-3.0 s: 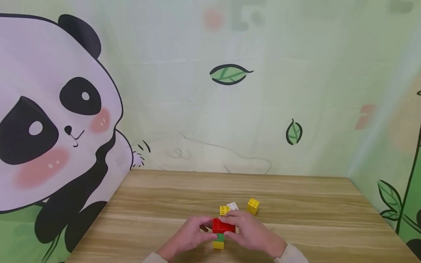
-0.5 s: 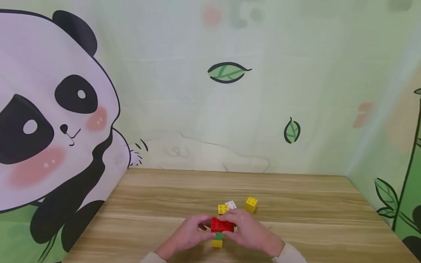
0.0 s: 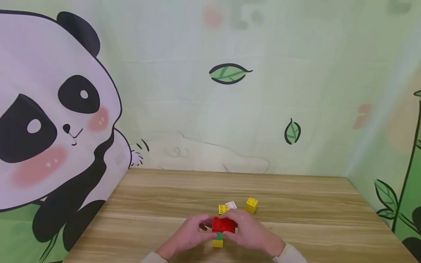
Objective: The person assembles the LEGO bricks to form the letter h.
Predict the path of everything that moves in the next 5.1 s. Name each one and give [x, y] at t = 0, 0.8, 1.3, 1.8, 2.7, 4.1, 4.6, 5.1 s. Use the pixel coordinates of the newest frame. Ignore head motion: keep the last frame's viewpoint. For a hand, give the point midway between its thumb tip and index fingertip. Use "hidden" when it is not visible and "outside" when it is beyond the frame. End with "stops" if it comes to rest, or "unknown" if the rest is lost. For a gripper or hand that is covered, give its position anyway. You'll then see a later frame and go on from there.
yellow and blue brick stack: [224, 209] [224, 209] [224, 209] [224, 209] [224, 209] [224, 209] [224, 213] [230, 218]
right hand: [217, 219] [217, 218] [218, 218] [217, 218] [217, 218] [222, 202] [220, 204] [225, 208]

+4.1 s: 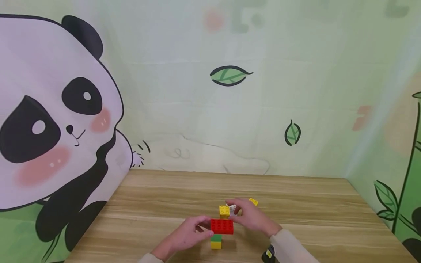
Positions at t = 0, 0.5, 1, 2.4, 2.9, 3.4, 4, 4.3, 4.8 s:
red, green and yellow brick stack: [219, 231] [219, 231] [219, 231] [219, 230] [220, 226] [220, 224] [221, 221] stops
yellow and blue brick stack: [224, 213] [224, 213] [231, 218] [240, 234] [238, 233] [235, 231] stops
left hand: [213, 220] [213, 220] [214, 219] [222, 219] [222, 215] [223, 213] [227, 211] stops
right hand: [223, 203] [221, 205] [226, 208] [234, 222] [232, 221] [228, 217] stops

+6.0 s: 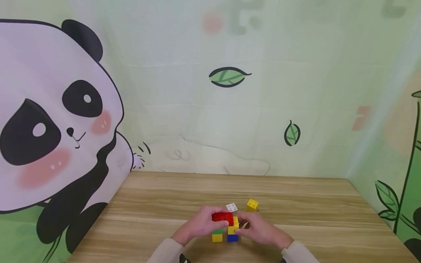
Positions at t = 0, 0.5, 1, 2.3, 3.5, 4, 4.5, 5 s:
yellow square brick: [253, 205] [253, 205] [253, 205] [253, 205] [252, 207] [250, 205] [243, 204] [232, 210]
left hand: [227, 212] [226, 212] [226, 212] [217, 215] [216, 220] stops
right hand: [228, 219] [228, 219] [228, 219] [243, 205] [246, 201] [244, 199] [236, 198] [227, 203]

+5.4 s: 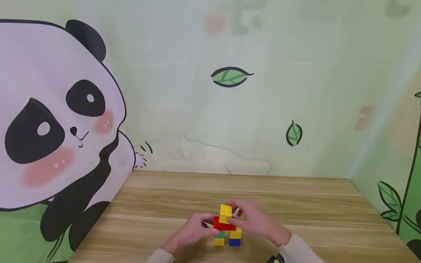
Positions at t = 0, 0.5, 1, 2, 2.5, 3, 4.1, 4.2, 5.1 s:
right hand: [221, 207] [219, 208] [217, 209] [214, 211] stops

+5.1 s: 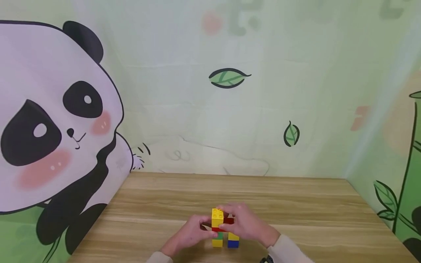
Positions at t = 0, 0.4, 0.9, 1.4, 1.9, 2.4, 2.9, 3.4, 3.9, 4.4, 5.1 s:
white square brick: hidden hidden [232, 211] [232, 211] [232, 211] [232, 211] [234, 211] [239, 207] [240, 199] [231, 198] [221, 201]
right hand: [212, 212] [213, 213] [220, 205] [232, 200] [231, 200] [228, 201] [230, 203] [234, 199] [234, 193] [226, 192] [216, 195]

